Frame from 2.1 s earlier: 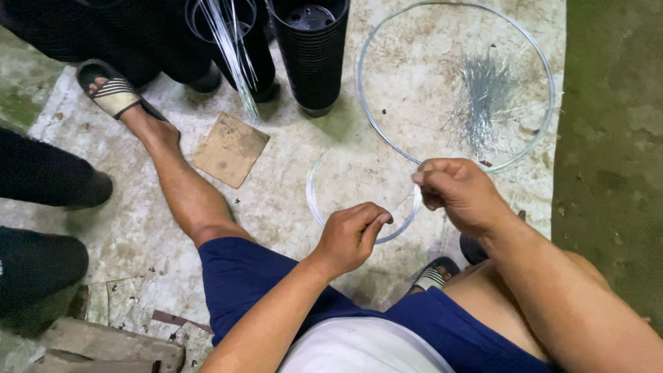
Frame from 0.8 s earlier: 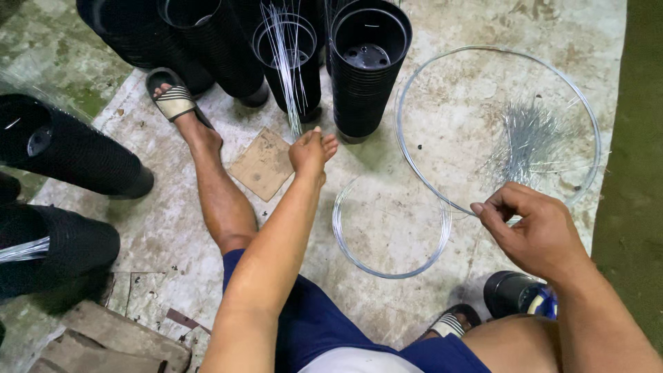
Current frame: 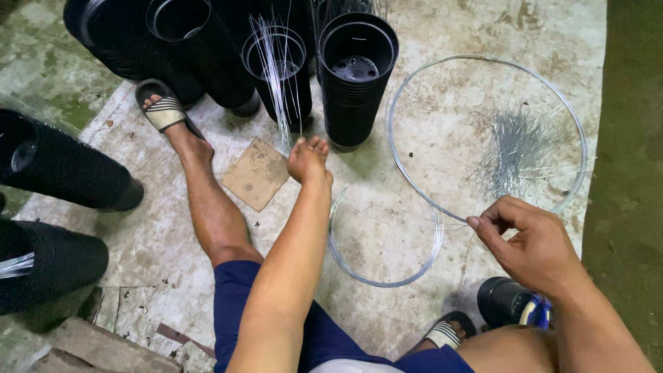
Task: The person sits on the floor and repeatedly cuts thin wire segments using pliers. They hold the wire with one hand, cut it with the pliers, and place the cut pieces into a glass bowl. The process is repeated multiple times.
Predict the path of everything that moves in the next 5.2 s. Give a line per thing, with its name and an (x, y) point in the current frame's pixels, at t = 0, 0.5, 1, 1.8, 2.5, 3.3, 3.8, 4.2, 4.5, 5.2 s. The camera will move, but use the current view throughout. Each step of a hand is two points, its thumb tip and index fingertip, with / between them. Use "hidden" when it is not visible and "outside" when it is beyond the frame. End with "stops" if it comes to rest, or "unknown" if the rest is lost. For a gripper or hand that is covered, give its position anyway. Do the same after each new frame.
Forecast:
folded thin wire strands: (468, 221) (463, 227) (376, 272) (407, 243) (403, 246) (409, 236) (417, 231) (413, 235) (414, 241) (414, 249)
single straight thin wire: (294, 109) (334, 176) (353, 269) (398, 249) (401, 236) (407, 235) (405, 234) (399, 241) (400, 248) (397, 255)
left hand: (301, 138)/(305, 137) (323, 240)/(327, 241) (353, 272)/(350, 274) (395, 254)/(398, 254) (397, 237)/(397, 231) (408, 239)/(409, 235) (400, 243)/(402, 235) (394, 253)/(395, 243) (397, 260)/(399, 249) (395, 267)/(398, 255)
right hand: (472, 222)/(483, 227) (467, 231)/(479, 229) (391, 287)/(391, 279) (419, 238)/(414, 233) (412, 246)/(408, 244) (418, 236)/(415, 233) (416, 232)/(413, 232) (431, 232)/(413, 235) (442, 230)/(420, 239) (420, 246)/(413, 246)

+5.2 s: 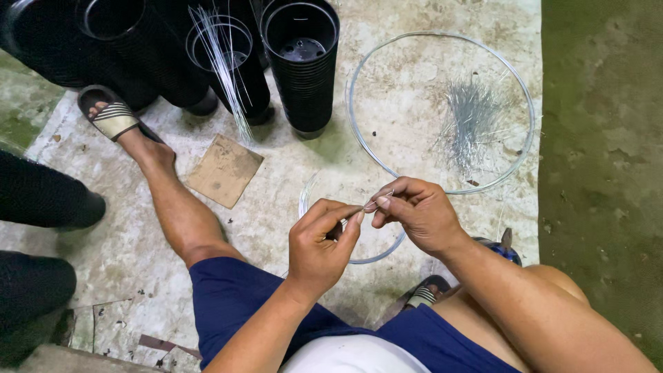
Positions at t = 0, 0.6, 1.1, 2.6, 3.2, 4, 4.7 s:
folded thin wire strands: (377, 201) (376, 204) (376, 204) (378, 225) (372, 207) (372, 215) (378, 207)
left hand: (361, 218)/(361, 207) (359, 218)/(361, 212) (360, 217)/(362, 218) (373, 234)/(372, 232) (363, 211)/(364, 210) (367, 221)/(367, 215) (365, 218)/(366, 217)
right hand: (384, 199)/(378, 201) (383, 202)/(378, 204) (381, 208)/(380, 206) (383, 218)/(381, 220) (378, 217)/(375, 218) (380, 223)/(380, 215) (379, 219)/(377, 221)

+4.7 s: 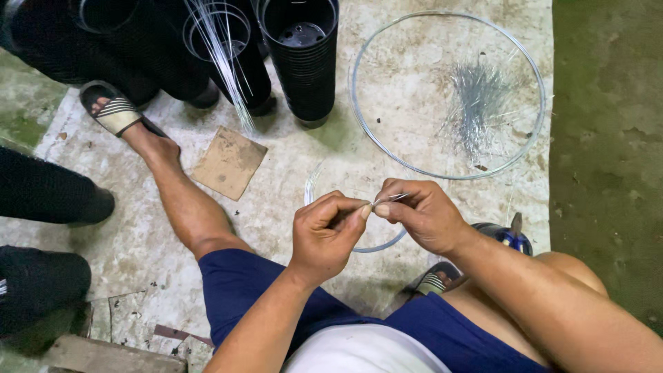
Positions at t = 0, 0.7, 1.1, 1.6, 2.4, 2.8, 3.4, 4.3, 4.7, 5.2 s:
folded thin wire strands: (379, 201) (370, 195) (381, 224) (372, 213) (369, 223) (370, 226) (372, 213) (365, 215) (369, 227) (377, 244)
left hand: (366, 212)/(367, 211) (364, 203)/(361, 198) (373, 231)/(374, 229) (360, 221)/(358, 221) (361, 232)/(361, 228) (361, 236)/(360, 230) (361, 218)/(361, 225) (358, 220)/(357, 228) (361, 233)/(359, 237) (370, 248)/(367, 246)
right hand: (380, 212)/(379, 215) (377, 207)/(375, 200) (388, 219)/(384, 221) (384, 213)/(378, 200) (375, 231)/(375, 219) (376, 233)/(376, 222) (382, 231)/(373, 210) (377, 226)/(373, 214) (379, 234)/(382, 229) (383, 242)/(384, 244)

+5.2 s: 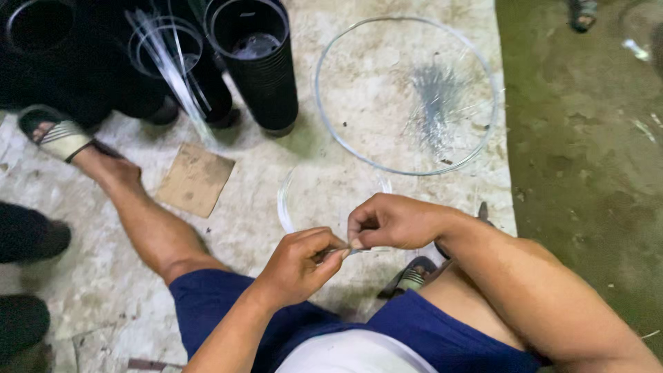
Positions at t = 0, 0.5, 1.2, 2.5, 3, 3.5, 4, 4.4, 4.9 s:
pliers with blue and cream handles: (483, 212) (483, 212) (483, 212) (483, 212) (483, 212) (483, 212) (483, 212) (486, 229) (490, 224)
folded thin wire strands: (349, 250) (339, 231) (325, 239) (333, 262) (331, 245) (317, 168) (339, 162) (383, 152) (369, 150)
left hand: (342, 255)/(339, 254) (321, 244)/(322, 243) (321, 247)/(321, 247) (324, 272)/(326, 263) (322, 248)/(319, 243) (361, 233)/(357, 216) (344, 234)/(345, 224) (341, 238)/(338, 226) (328, 240)/(325, 229)
right hand: (356, 248)/(357, 249) (347, 236)/(339, 223) (334, 248)/(329, 236) (345, 262)/(341, 257) (347, 249)/(348, 242) (355, 222)/(349, 226) (511, 163)/(520, 151) (483, 239)/(499, 240) (495, 231)/(506, 237)

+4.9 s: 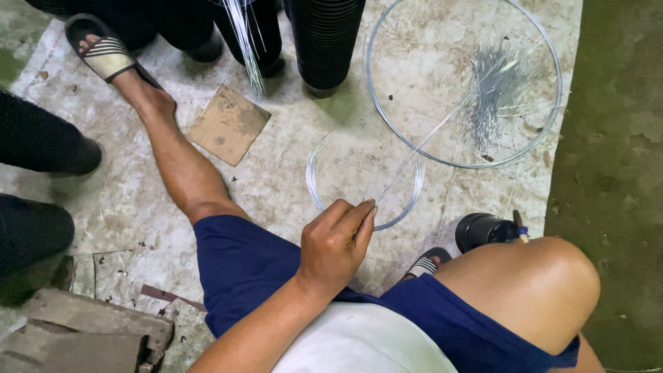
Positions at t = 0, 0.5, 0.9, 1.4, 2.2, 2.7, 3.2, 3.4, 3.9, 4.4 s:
pliers with blue and cream handles: (521, 230) (505, 194) (390, 229) (390, 230) (396, 234) (399, 236) (400, 235) (400, 235) (402, 238) (405, 241)
folded thin wire strands: (440, 126) (413, 104) (410, 110) (420, 115) (412, 113) (410, 122) (406, 133) (412, 125) (423, 123) (427, 123)
left hand: (372, 214)/(371, 202) (347, 207)/(343, 195) (345, 213)/(341, 204) (349, 213)/(346, 206) (356, 211)/(354, 211) (361, 210)/(366, 216) stops
right hand: (520, 238)/(530, 245) (506, 221)/(504, 214) (389, 249)/(389, 239) (390, 249)/(392, 236) (392, 253)/(393, 244) (394, 253)/(393, 240) (394, 255)/(391, 247) (394, 257)/(387, 253) (395, 256)/(392, 240) (398, 256)/(394, 243)

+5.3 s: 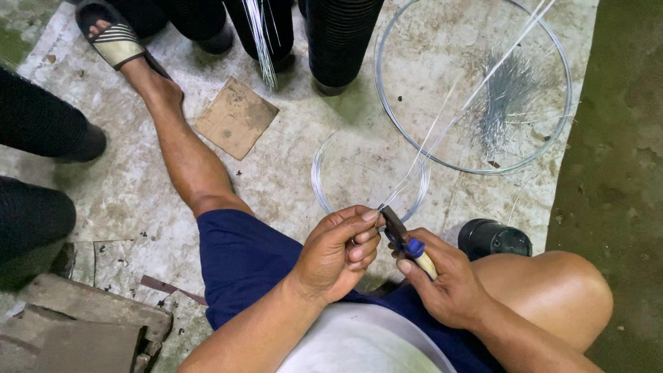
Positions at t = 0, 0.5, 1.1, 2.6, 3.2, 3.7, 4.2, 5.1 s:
pliers with blue and cream handles: (412, 247) (415, 248) (459, 222) (521, 234) (535, 243) stops
folded thin wire strands: (448, 124) (440, 127) (439, 115) (446, 140) (447, 150) (462, 225) (448, 226) (405, 199)
left hand: (368, 215)/(377, 222) (369, 216)/(380, 224) (370, 217)/(384, 221) (392, 233)/(394, 235) (387, 232)/(388, 234) (376, 250)/(374, 247) (348, 255)/(348, 255) (271, 240)/(274, 240)
right hand: (403, 263)/(398, 252) (404, 264)/(401, 252) (443, 239)/(445, 226) (497, 248)/(508, 248) (568, 208)/(578, 200) (400, 253)/(387, 241) (393, 259)/(369, 239) (466, 197)/(453, 187)

